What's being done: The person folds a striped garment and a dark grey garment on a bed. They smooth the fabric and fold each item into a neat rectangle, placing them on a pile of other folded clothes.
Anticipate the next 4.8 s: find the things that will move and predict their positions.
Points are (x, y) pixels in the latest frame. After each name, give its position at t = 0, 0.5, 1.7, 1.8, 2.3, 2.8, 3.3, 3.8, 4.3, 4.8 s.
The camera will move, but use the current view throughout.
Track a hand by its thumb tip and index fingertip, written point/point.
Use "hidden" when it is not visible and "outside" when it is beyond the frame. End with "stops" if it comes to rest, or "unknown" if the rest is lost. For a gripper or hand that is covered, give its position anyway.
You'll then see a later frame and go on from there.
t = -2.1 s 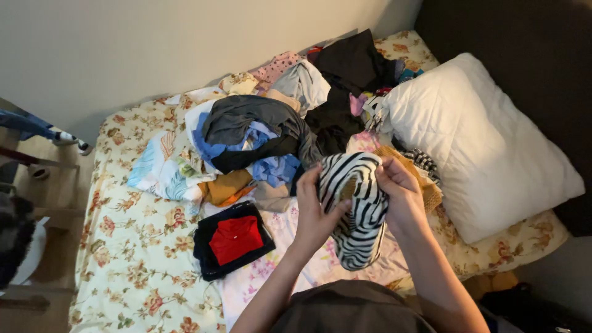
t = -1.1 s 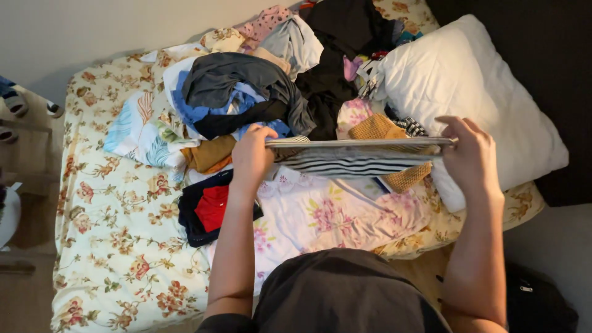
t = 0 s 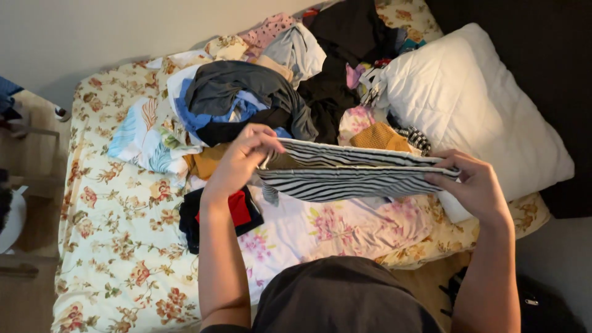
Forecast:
black and white striped garment: (353, 173) (387, 171) (377, 181) (378, 181) (373, 167) (371, 157) (376, 165) (370, 173) (355, 177) (349, 169)
left hand: (268, 154)/(281, 153) (294, 157)/(294, 144) (300, 155)/(305, 138) (300, 153)/(305, 138) (322, 133)/(320, 128) (378, 158)/(368, 149) (371, 170)/(356, 132) (360, 171)/(344, 135) (342, 174)/(337, 156) (321, 173)/(337, 162)
right hand: (429, 179)/(432, 172) (456, 167)/(479, 164) (450, 192)/(447, 180) (451, 188)/(452, 167) (434, 148)/(439, 148) (382, 167)/(387, 146) (390, 166)/(409, 132) (391, 178)/(408, 136) (378, 180)/(382, 158) (369, 185)/(374, 170)

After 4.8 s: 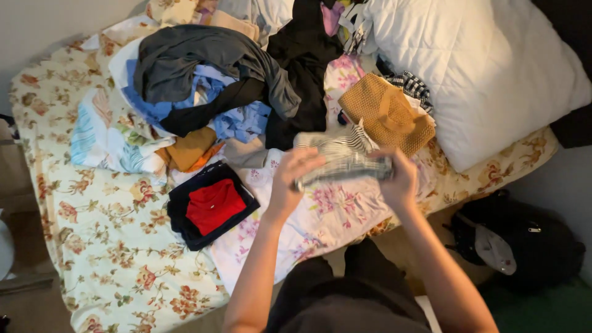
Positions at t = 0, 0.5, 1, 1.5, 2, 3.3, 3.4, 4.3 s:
black and white striped garment: (342, 161) (327, 180) (329, 179) (352, 146) (367, 166) (376, 190) (374, 194) (383, 180)
left hand: (310, 172)/(326, 160) (298, 219)/(311, 211) (301, 218)/(309, 210) (365, 194)/(331, 160) (362, 149)/(356, 144) (352, 140)/(355, 147) (356, 142)/(371, 146) (336, 136)/(347, 140)
right hand: (368, 171)/(372, 156) (350, 234)/(343, 218) (346, 224)/(345, 209) (355, 163)/(368, 151) (364, 204)/(380, 179) (379, 177)/(389, 166) (368, 187)/(379, 176) (458, 136)/(456, 133)

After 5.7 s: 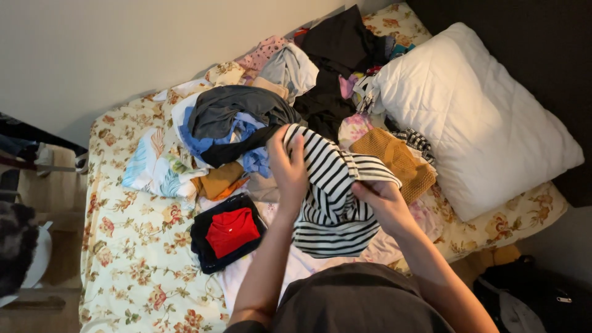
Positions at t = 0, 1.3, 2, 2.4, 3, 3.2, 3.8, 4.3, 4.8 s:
black and white striped garment: (335, 192) (353, 188) (326, 217) (324, 210) (358, 191) (362, 193) (331, 193) (331, 190) (353, 184)
left hand: (299, 136)/(291, 127) (311, 166)/(291, 145) (335, 166)/(329, 163) (304, 159)/(310, 163) (367, 205)/(348, 165) (354, 197)/(350, 162) (282, 160)/(289, 159) (255, 161)/(255, 163) (263, 196)/(273, 182)
right hand: (355, 187)/(351, 175) (398, 167)/(392, 157) (340, 198)/(352, 170) (340, 211)/(341, 172) (366, 187)/(356, 159) (364, 183)/(354, 160) (380, 183)/(379, 167) (384, 183)/(386, 159) (439, 149)/(431, 148)

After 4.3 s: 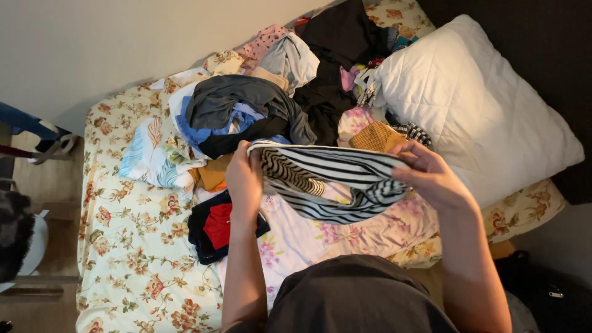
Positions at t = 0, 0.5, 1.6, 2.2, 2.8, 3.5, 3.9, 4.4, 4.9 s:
black and white striped garment: (333, 180) (356, 174) (351, 182) (336, 181) (334, 180) (334, 171) (344, 183) (338, 182) (333, 182)
left hand: (257, 150)/(257, 152) (265, 185)/(274, 171) (260, 166)/(258, 148) (264, 161)/(262, 157) (250, 160)/(247, 162) (337, 172)/(342, 172) (338, 189)/(323, 162) (324, 184)/(306, 161) (306, 174)/(308, 158)
right hand: (387, 174)/(390, 150) (444, 140)/(435, 139) (440, 150)/(441, 142) (404, 154)/(400, 155) (412, 149)/(412, 138) (341, 180)/(346, 151) (356, 178)/(362, 150) (367, 179)/(373, 142) (349, 168)/(365, 155)

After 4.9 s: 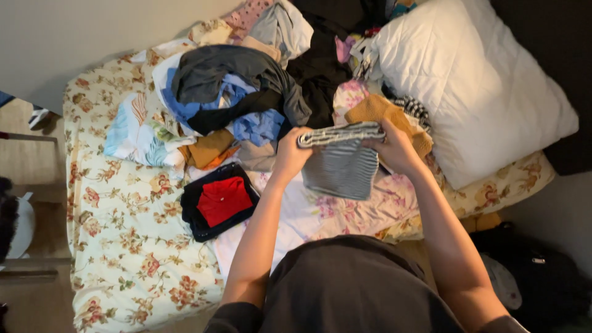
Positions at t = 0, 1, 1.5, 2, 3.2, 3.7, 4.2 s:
black and white striped garment: (340, 159) (325, 196) (324, 192) (320, 198) (316, 192) stops
left hand: (312, 150)/(315, 134) (289, 233)/(300, 225) (305, 188)/(301, 172) (306, 183)/(303, 172) (300, 186)/(297, 175) (301, 217)/(305, 202) (289, 234)/(298, 210)
right hand: (358, 144)/(375, 130) (341, 239)/(336, 230) (295, 160)/(293, 153) (300, 161)/(303, 160) (301, 177)/(300, 164) (313, 211)/(309, 196) (331, 211)/(335, 198)

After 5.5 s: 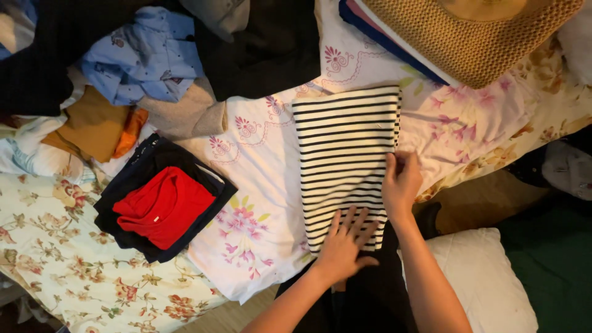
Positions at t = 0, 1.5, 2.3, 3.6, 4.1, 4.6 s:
black and white striped garment: (347, 166) (345, 177) (343, 163) (379, 120) outside outside
left hand: (380, 261)/(377, 220) (301, 232)/(320, 217) (303, 180)/(304, 183) (339, 107)/(315, 84) outside outside
right hand: (390, 157)/(394, 157) (391, 220)/(362, 209) (382, 205)/(376, 196) (415, 121)/(439, 97) outside outside

